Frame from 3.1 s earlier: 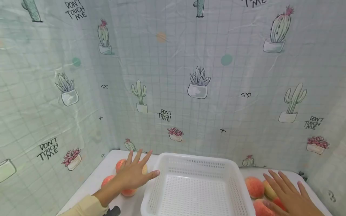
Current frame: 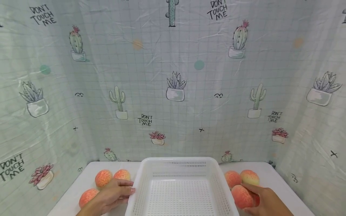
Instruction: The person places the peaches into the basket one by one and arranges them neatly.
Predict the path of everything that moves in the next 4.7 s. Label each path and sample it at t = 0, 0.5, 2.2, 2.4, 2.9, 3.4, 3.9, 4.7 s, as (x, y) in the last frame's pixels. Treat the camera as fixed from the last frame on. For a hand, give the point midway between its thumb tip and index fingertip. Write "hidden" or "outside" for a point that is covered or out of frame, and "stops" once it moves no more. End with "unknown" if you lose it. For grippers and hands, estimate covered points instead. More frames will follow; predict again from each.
red-orange peach: (243, 197) (243, 190) (228, 179) (226, 177) (222, 176) (218, 175) (212, 173) (207, 170)
right hand: (240, 197) (243, 190) (225, 179) (224, 178) (220, 177) (217, 175) (210, 173) (206, 170)

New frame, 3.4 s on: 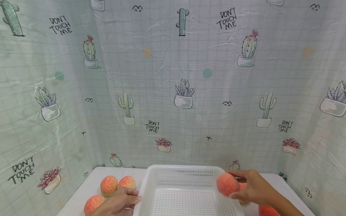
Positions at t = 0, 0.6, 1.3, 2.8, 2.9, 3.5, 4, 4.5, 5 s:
red-orange peach: (228, 185) (221, 183) (216, 180) (210, 178) (209, 178) (206, 178) (208, 179) (208, 182) (207, 184)
right hand: (226, 185) (219, 183) (215, 180) (208, 179) (208, 179) (205, 179) (206, 179) (207, 183) (206, 186)

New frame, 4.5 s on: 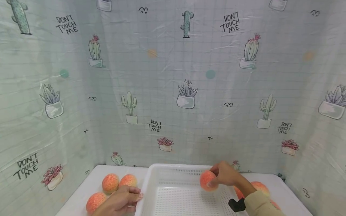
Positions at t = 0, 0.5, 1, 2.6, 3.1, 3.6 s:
red-orange peach: (209, 181) (208, 183) (207, 184) (210, 194) stops
right hand: (208, 182) (207, 185) (206, 187) (227, 177) (257, 189) (269, 207)

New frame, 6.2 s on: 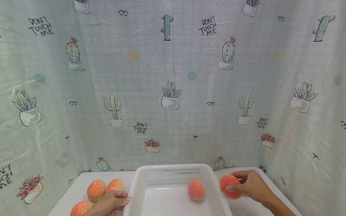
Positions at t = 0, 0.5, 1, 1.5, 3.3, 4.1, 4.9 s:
red-orange peach: (231, 187) (225, 186) (218, 184) (212, 183) (190, 179) (184, 179) (180, 179)
right hand: (227, 182) (221, 183) (214, 181) (208, 180) (187, 177) (181, 177) (178, 176)

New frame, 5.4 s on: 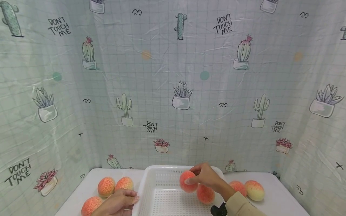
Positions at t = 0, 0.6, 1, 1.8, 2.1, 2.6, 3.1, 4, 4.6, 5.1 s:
red-orange peach: (189, 181) (189, 183) (189, 183) (188, 185) (188, 186) (187, 187) (188, 188) (188, 192) stops
right hand: (186, 180) (186, 180) (186, 181) (185, 183) (184, 184) (184, 184) (185, 186) (185, 190) (190, 183) (217, 171)

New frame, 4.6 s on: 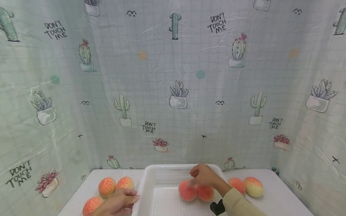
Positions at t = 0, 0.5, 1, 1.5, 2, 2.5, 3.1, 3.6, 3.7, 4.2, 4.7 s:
yellow and pink peach: (254, 187) (254, 187) (254, 187) (254, 187) (255, 187) (256, 184) (249, 178) (237, 175) (233, 175) (219, 177) (206, 176)
right hand: (189, 180) (215, 168) (248, 170) (254, 183) (254, 184) (255, 181) (248, 174) (236, 171) (232, 171) (218, 175) (204, 174)

